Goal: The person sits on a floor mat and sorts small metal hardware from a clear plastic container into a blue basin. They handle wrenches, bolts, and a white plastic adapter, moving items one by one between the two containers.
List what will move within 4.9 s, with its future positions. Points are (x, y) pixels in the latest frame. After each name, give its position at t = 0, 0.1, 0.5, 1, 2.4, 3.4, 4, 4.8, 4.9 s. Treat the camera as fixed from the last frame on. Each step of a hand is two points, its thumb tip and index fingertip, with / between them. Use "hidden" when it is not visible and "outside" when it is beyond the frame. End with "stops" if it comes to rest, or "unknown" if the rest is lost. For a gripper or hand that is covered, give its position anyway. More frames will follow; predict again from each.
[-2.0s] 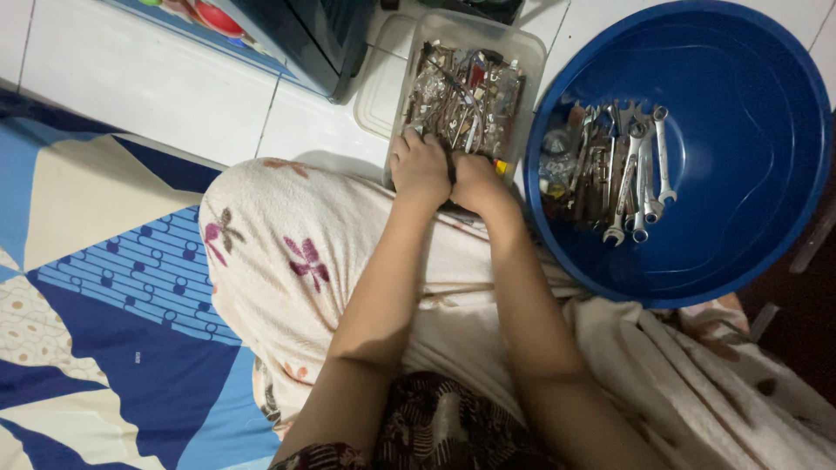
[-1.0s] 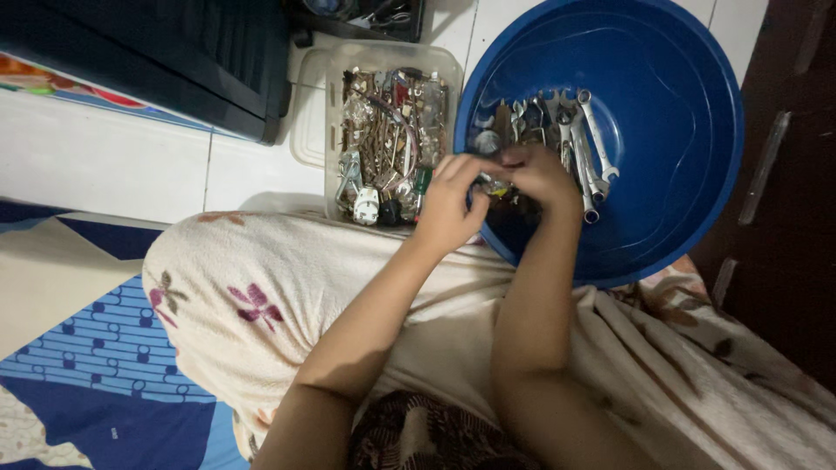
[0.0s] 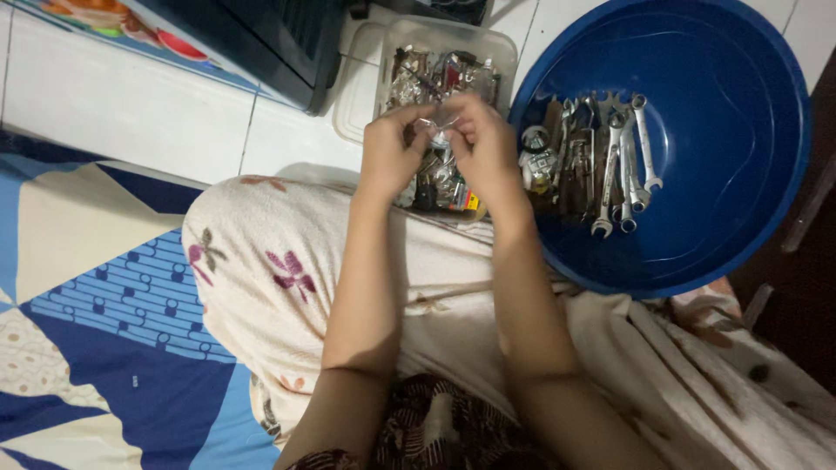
small clear plastic bag: (440, 124) (439, 135) (418, 152) hidden hidden hidden hidden hidden hidden
small black tape roll: (534, 138) (534, 138) (534, 138) (534, 138) (507, 119) hidden (444, 165) stops
small flat metal piece: hidden hidden hidden hidden hidden hidden hidden (538, 117) (490, 97)
left hand: (429, 132)/(430, 107) (430, 134)/(429, 119) (400, 144)/(405, 141) (423, 166)/(416, 147) (496, 131)/(490, 94) (480, 143)/(483, 118) (561, 169)/(550, 160) (527, 125)/(531, 107) (480, 108)/(482, 90)
right hand: (449, 134)/(451, 105) (448, 142)/(444, 119) (424, 153)/(422, 142) (430, 165)/(422, 134) (516, 106)/(518, 100) (566, 131)/(563, 106) (566, 190)/(561, 192) (552, 138)/(547, 137) (512, 124)/(506, 111)

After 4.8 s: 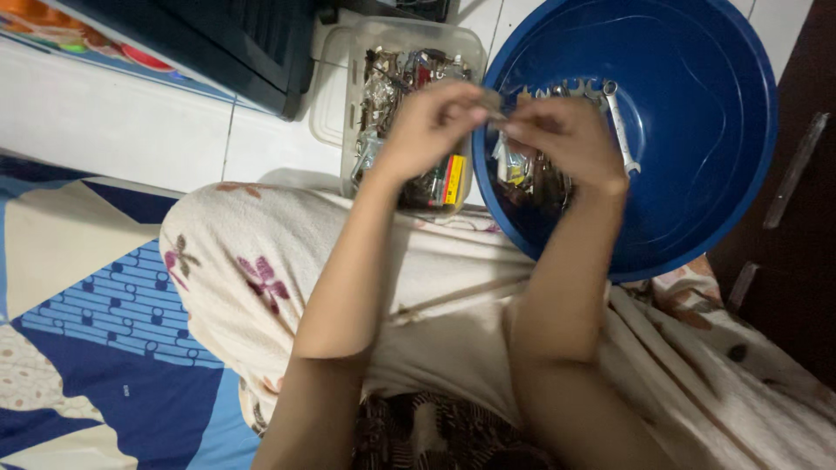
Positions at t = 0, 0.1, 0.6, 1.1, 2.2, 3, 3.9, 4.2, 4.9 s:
small flat metal piece: (494, 110) (447, 93) hidden hidden hidden hidden hidden hidden (420, 127)
clear bag of silver screws: (511, 157) (511, 157) (511, 157) (511, 157) (554, 131) (455, 113) (380, 127) (387, 119) (377, 137)
left hand: (483, 118)/(487, 101) (437, 104)/(438, 86) (388, 120)/(396, 97) (442, 106)/(457, 80) (551, 135)/(557, 107) (452, 124)/(450, 96) (369, 130)/(368, 102) (375, 125)/(370, 90) (550, 184)/(558, 164)
right hand: (509, 130)/(504, 130) (469, 119)/(463, 105) (406, 155)/(410, 113) (515, 102)/(506, 87) (561, 149)/(562, 141) (461, 127)/(465, 104) (389, 160)/(384, 135) (389, 169)/(385, 145) (565, 176)/(561, 157)

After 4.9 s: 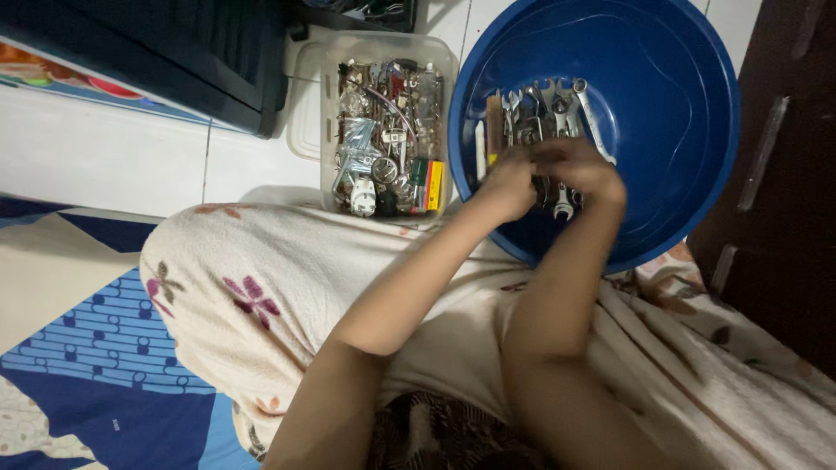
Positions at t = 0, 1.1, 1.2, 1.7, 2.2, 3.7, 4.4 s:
thin dark-handled screwdriver: hidden (539, 102) (523, 88) (359, 87) (378, 116) hidden hidden
left hand: (523, 182)/(529, 162) (522, 173)/(522, 116) (500, 162)/(504, 108) (365, 127)/(359, 95) (382, 141)/(383, 115) (502, 125)/(515, 126) (518, 153)/(510, 110)
right hand: (538, 173)/(533, 155) (527, 150)/(529, 128) (509, 144)/(512, 117) (355, 129)/(361, 112) (387, 141)/(387, 133) (511, 156)/(508, 148) (525, 124)/(522, 115)

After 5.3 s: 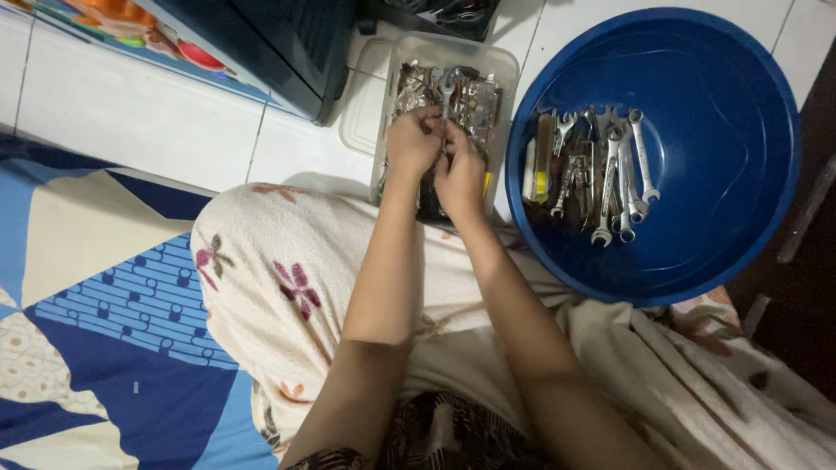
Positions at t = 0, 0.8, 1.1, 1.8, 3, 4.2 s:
short silver wrench: (564, 187) (564, 187) (564, 187) (576, 183) (479, 95) (435, 119)
left hand: (437, 124)/(436, 111) (456, 111)/(457, 92) (538, 132)/(555, 106) (582, 144)/(591, 151) (478, 113)/(468, 69) (426, 132)/(425, 121)
right hand: (446, 155)/(451, 120) (467, 141)/(463, 100) (606, 124)/(613, 96) (585, 176)/(588, 171) (482, 119)/(490, 82) (438, 168)/(439, 124)

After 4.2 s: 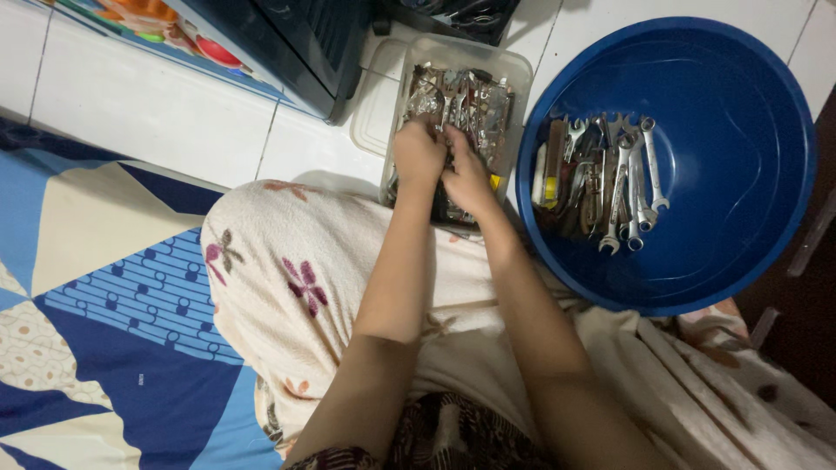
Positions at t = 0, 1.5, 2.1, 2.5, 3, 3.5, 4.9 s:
short silver wrench: (445, 120) (461, 115) stops
flat blade case with yellow cap: (554, 159) (568, 158) (592, 110) (473, 77) (492, 111) hidden (500, 119)
white stick: (539, 174) (539, 174) (539, 174) (539, 174) (539, 174) (539, 174) (582, 119)
left hand: (437, 133)/(436, 122) (572, 140)/(585, 133) (582, 151)/(586, 103) (471, 107)/(467, 78) (485, 138)/(479, 119) (494, 139)/(485, 125) (578, 147)/(572, 112)
right hand: (448, 169)/(449, 126) (573, 168)/(572, 156) (603, 125)/(609, 108) (471, 137)/(484, 89) (481, 154)/(496, 118) (499, 118)/(501, 77) (569, 152)/(562, 131)

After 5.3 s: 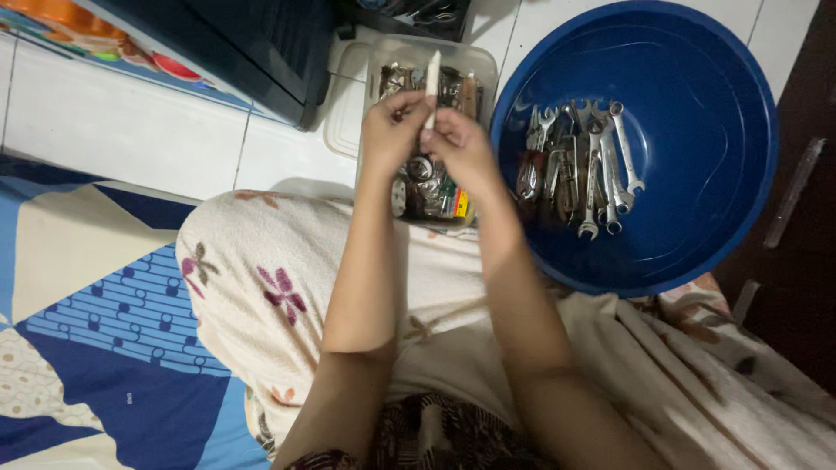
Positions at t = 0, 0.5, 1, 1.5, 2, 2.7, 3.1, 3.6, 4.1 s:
white stick: (431, 91) (399, 112) (414, 114) (436, 120) stops
long silver combination wrench: (590, 179) (590, 179) (590, 179) (590, 179) (590, 179) (606, 172) (611, 169) (646, 138) (514, 93)
left hand: (428, 105)/(427, 99) (396, 133)/(389, 106) (413, 129)/(409, 101) (513, 142)/(520, 107) (587, 224)/(591, 199) (633, 223)/(622, 178) (637, 206)/(620, 170) (638, 193)/(632, 141) (510, 150)/(504, 97)
right hand: (424, 137)/(423, 125) (403, 167)/(409, 134) (427, 159)/(424, 124) (529, 157)/(495, 130) (645, 215)/(621, 187) (599, 185)/(601, 178) (601, 172)/(606, 168) (639, 151)/(634, 152) (520, 159)/(514, 114)

